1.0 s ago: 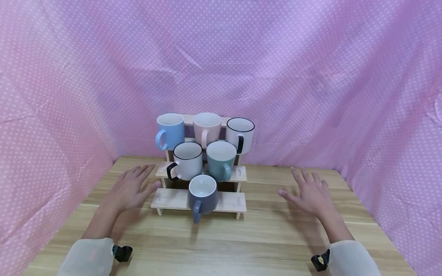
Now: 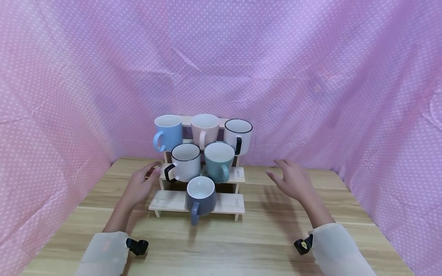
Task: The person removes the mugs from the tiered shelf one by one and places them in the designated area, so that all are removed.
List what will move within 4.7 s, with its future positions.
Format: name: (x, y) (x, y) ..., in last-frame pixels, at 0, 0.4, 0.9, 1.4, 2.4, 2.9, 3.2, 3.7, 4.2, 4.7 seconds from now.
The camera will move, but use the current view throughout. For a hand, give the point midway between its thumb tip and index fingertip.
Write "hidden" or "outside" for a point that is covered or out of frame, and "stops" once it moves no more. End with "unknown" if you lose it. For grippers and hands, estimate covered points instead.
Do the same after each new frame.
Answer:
white mug with black rim: (238, 137) (238, 137) (238, 137) (238, 137) (237, 136) (239, 136) (241, 137) (248, 138) (268, 140) (285, 148)
right hand: (270, 167) (263, 161) (250, 153) (237, 149) (234, 142) (239, 141) (246, 141) (259, 140) (277, 143) (294, 151)

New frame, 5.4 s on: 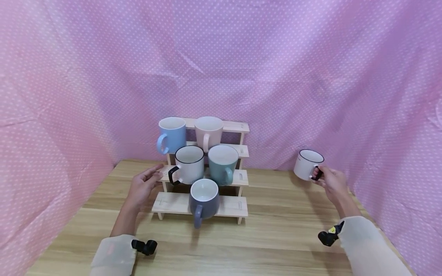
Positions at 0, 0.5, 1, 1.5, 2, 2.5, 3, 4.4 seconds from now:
white mug with black rim: (308, 165) (318, 174) stops
right hand: (317, 168) (327, 176) (329, 177) (330, 178) (332, 176) (330, 159) (306, 146) (240, 138)

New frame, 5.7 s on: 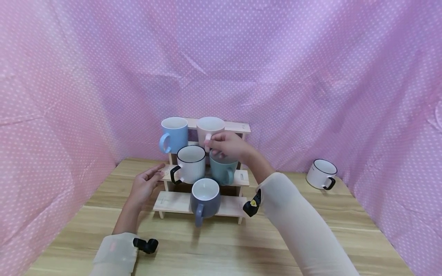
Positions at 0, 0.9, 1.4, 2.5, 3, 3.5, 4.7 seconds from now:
pale pink mug: (211, 132) (211, 133) (208, 133) (221, 119) (241, 119) (262, 121) (295, 141)
right hand: (202, 147) (200, 138) (200, 136) (215, 125) (236, 125) (259, 129) (294, 150)

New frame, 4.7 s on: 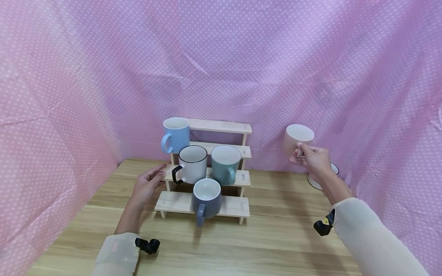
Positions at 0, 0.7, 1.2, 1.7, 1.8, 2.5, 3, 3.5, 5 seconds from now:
pale pink mug: (297, 142) (300, 159) (299, 168) stops
right hand: (296, 151) (300, 168) (298, 176) (299, 179) (301, 179) (302, 179) (307, 178) (307, 165) (244, 148)

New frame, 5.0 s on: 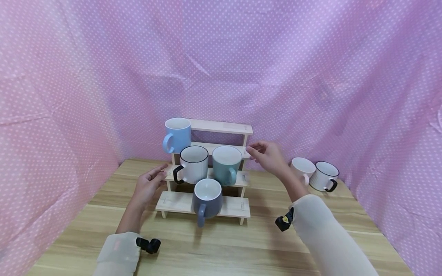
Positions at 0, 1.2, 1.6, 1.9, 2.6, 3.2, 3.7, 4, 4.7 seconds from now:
right hand: (245, 149) (205, 141) (191, 142) (183, 144) (166, 143) (161, 145) (160, 141) (161, 138) (162, 137)

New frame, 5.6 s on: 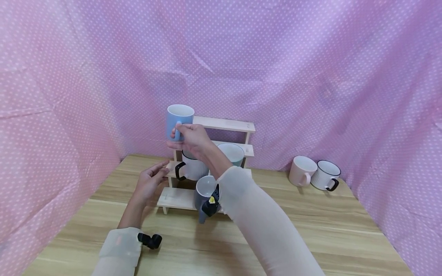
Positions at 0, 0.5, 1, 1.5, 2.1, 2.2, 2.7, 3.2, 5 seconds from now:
light blue mug: (180, 123) (190, 117) (212, 113) (241, 113) (279, 123) (283, 125) (287, 145) (282, 161) (280, 169)
right hand: (169, 130) (182, 124) (204, 118) (237, 119) (275, 128) (279, 132) (286, 150) (281, 167) (285, 174)

